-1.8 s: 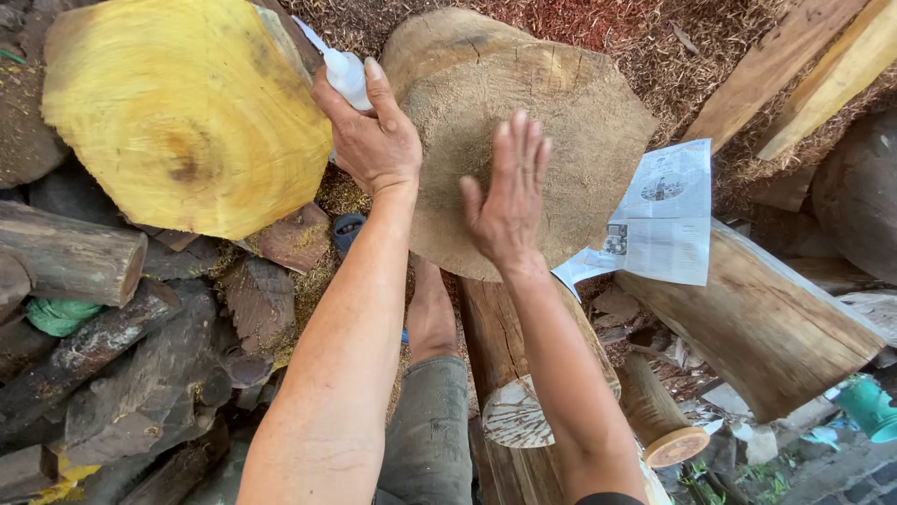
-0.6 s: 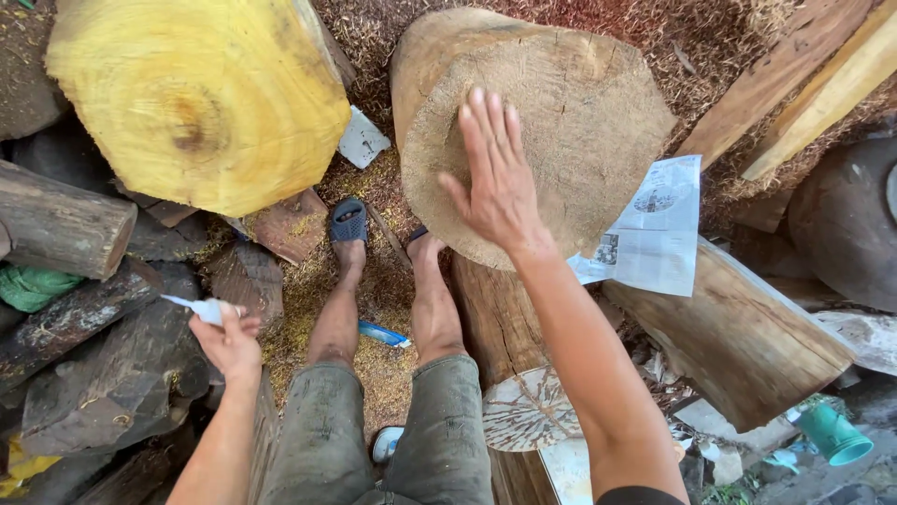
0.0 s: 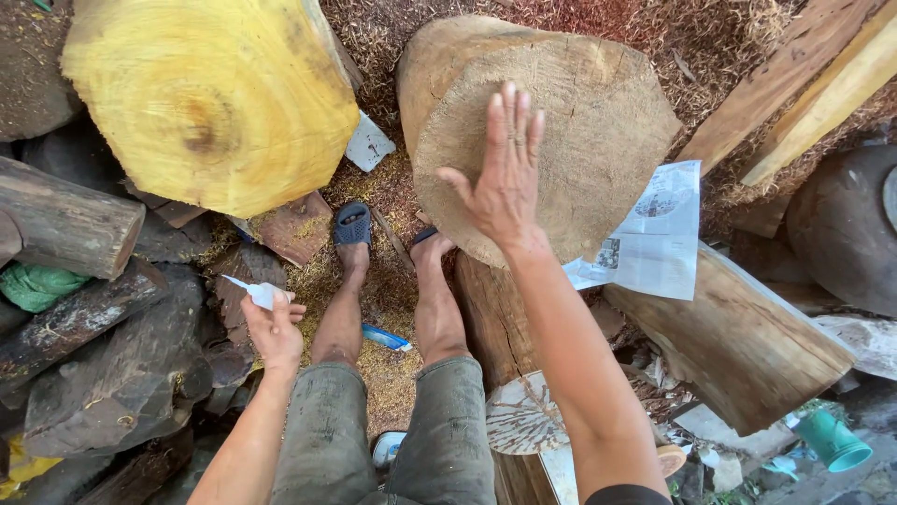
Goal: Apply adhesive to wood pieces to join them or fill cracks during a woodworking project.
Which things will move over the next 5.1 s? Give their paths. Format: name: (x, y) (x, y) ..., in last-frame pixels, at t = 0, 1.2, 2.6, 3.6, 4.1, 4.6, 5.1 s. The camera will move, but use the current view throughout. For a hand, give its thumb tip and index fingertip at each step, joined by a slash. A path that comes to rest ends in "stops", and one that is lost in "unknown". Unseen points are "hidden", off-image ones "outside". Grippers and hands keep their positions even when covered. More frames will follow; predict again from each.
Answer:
small white glue bottle with long nozzle: (264, 295) (274, 288) (283, 285) (284, 278) (283, 276) (284, 277) (337, 115)
left hand: (278, 291)/(269, 289) (294, 287)/(276, 281) (303, 285)/(282, 278) (306, 279)/(286, 270) (304, 277)/(284, 269) (304, 277)/(285, 270) (364, 114)/(330, 97)
right hand: (434, 170)/(504, 99) (434, 177)/(474, 73) (398, 197)/(454, 121) (491, 195)/(483, 179) (399, 225)/(429, 151) (411, 176)/(470, 99) (456, 185)/(531, 116)

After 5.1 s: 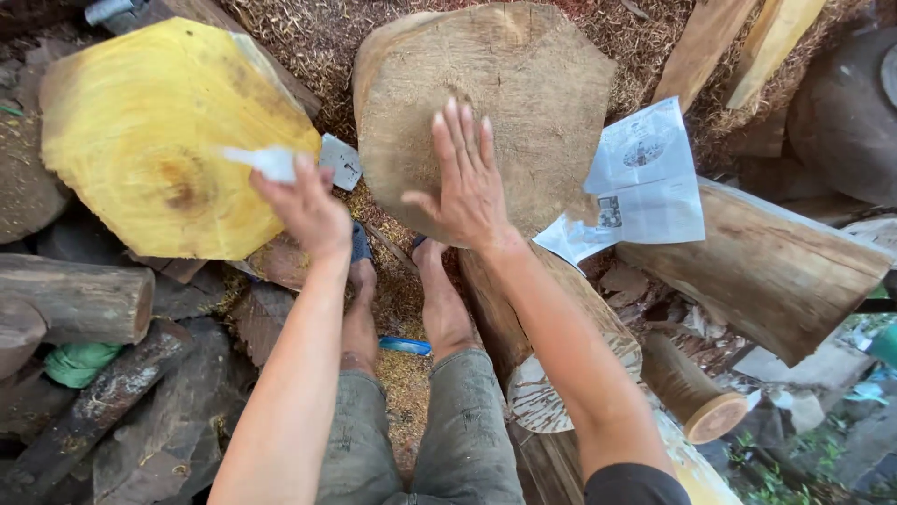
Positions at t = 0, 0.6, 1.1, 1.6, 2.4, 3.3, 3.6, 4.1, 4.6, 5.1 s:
small white glue bottle with long nozzle: (275, 164) (339, 58) (349, 54) (350, 47) (347, 50) stops
left hand: (296, 157)/(267, 150) (364, 44)/(321, 48) (377, 40)/(332, 43) (375, 37)/(332, 40) (370, 38)/(325, 41) (369, 45)/(324, 44) (370, 40)/(324, 40) (368, 45)/(328, 47) (367, 43)/(325, 46) (365, 44)/(319, 44)
right hand: (401, 198)/(447, 114) (459, 153)/(515, 86) (472, 154)/(539, 99) (454, 159)/(511, 103) (489, 107)/(553, 33) (489, 97)/(573, 24) (452, 164)/(499, 85) (435, 131)/(467, 54) (463, 92)/(537, 10) (484, 88)/(530, 9)

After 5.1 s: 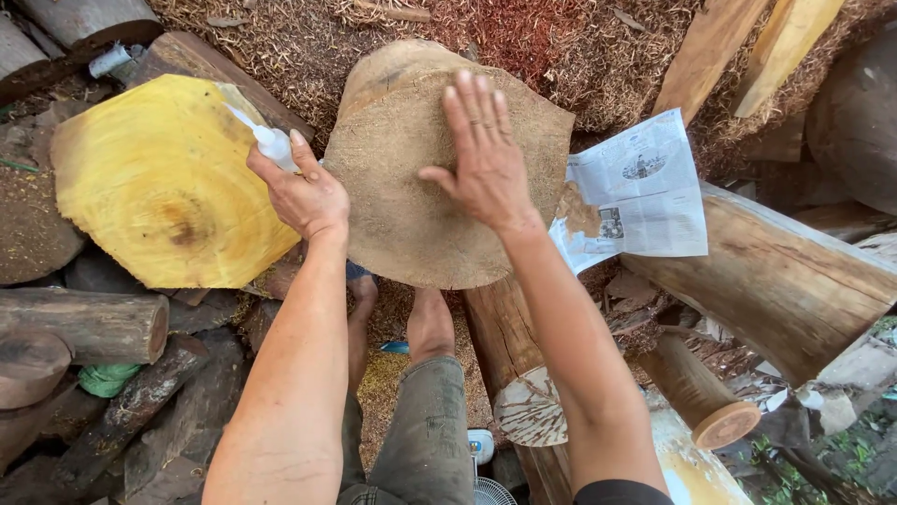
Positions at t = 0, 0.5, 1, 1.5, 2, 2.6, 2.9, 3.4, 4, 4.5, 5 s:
right hand: (414, 165)/(453, 83) (403, 168)/(465, 111) (404, 148)/(472, 88) (391, 155)/(440, 72) (423, 154)/(484, 78) (397, 168)/(447, 85) (436, 137)/(515, 73) (393, 146)/(456, 75) (366, 180)/(398, 106) (368, 163)/(410, 83) (359, 192)/(389, 106)

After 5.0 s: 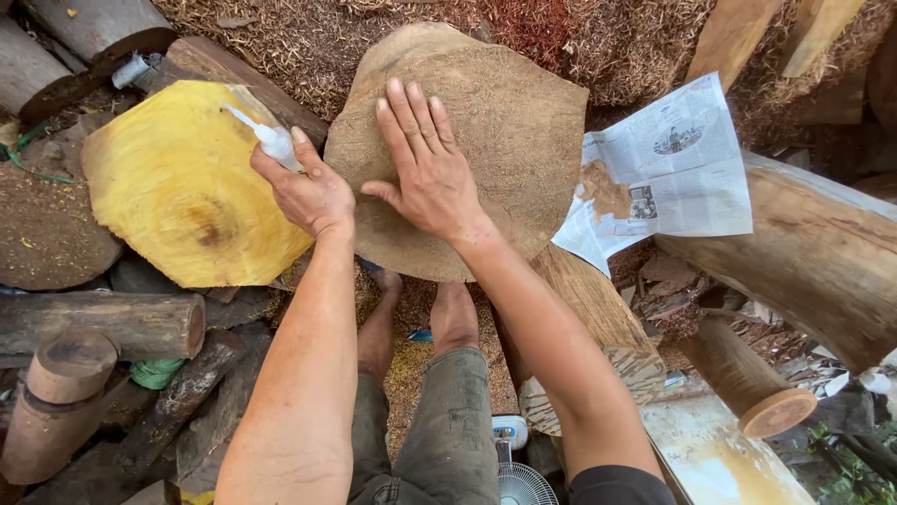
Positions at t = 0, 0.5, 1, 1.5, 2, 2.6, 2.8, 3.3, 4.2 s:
small white glue bottle with long nozzle: (278, 146) (276, 138) (280, 131) (269, 137) (256, 140) (230, 185) (227, 209) (286, 131) (319, 96)
left hand: (296, 130)/(262, 137) (296, 127)/(263, 133) (299, 118)/(262, 123) (286, 123)/(249, 127) (270, 133)/(234, 136) (227, 181)/(235, 173) (224, 207)/(223, 198) (309, 133)/(264, 110) (346, 96)/(290, 86)
right hand: (358, 188)/(386, 99) (392, 158)/(445, 87) (425, 257)/(415, 169) (421, 248)/(406, 152) (422, 261)/(399, 168) (423, 267)/(405, 189) (410, 287)/(392, 205) (421, 314)/(463, 292) (470, 257)/(526, 258)

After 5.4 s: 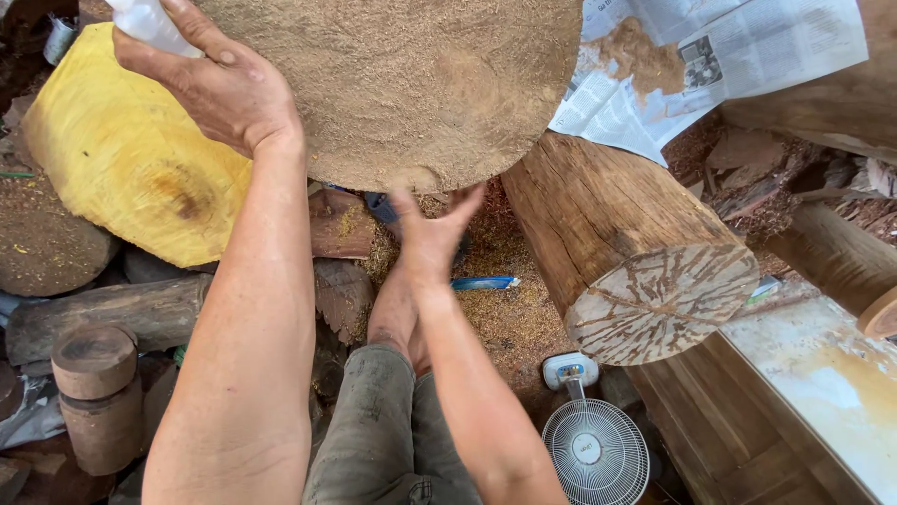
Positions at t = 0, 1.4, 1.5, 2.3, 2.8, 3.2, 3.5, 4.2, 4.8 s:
small white glue bottle with long nozzle: (151, 22) (181, 43) (183, 45) (181, 50) (183, 46) (178, 47) (179, 40) (180, 44) (165, 33)
left hand: (173, 16)/(121, 16) (194, 26)/(111, 29) (198, 29)/(114, 26) (193, 36)/(111, 29) (193, 30)/(112, 29) (193, 30)/(104, 36) (185, 20)/(109, 26) (185, 25)/(120, 27) (179, 21)/(112, 21)
right hand: (390, 183)/(485, 188) (415, 185)/(501, 164) (433, 188)/(513, 168) (415, 190)/(514, 165) (411, 192)/(504, 164) (421, 188)/(517, 152) (379, 195)/(470, 162) (414, 181)/(508, 163) (429, 211)/(426, 184)

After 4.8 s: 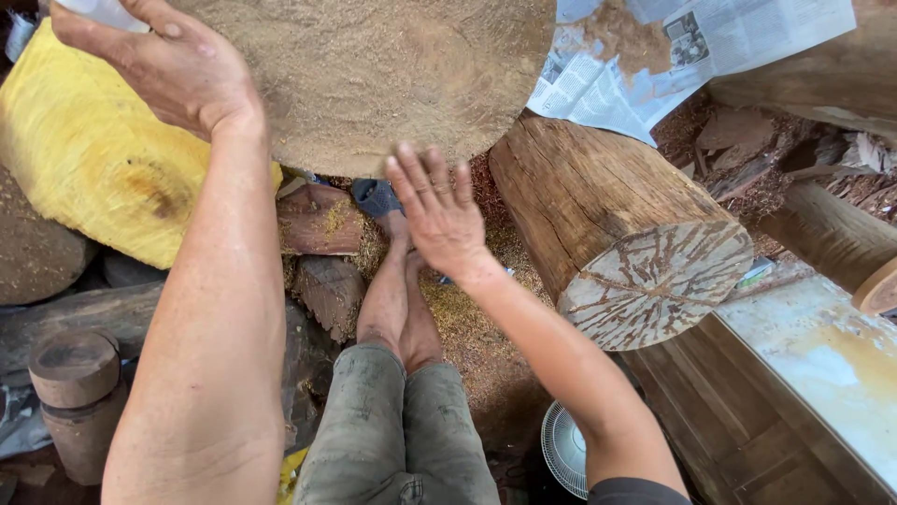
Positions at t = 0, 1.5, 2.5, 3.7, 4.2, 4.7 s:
small white glue bottle with long nozzle: (105, 11) (118, 32) (285, 256) (392, 304) stops
left hand: outside/(46, 0) (126, 4)/(48, 17) (319, 253)/(261, 242) (409, 289)/(370, 298) (412, 283)/(369, 294) (413, 291)/(370, 300)
right hand: (402, 193)/(392, 161) (404, 162)/(521, 104) outside unknown

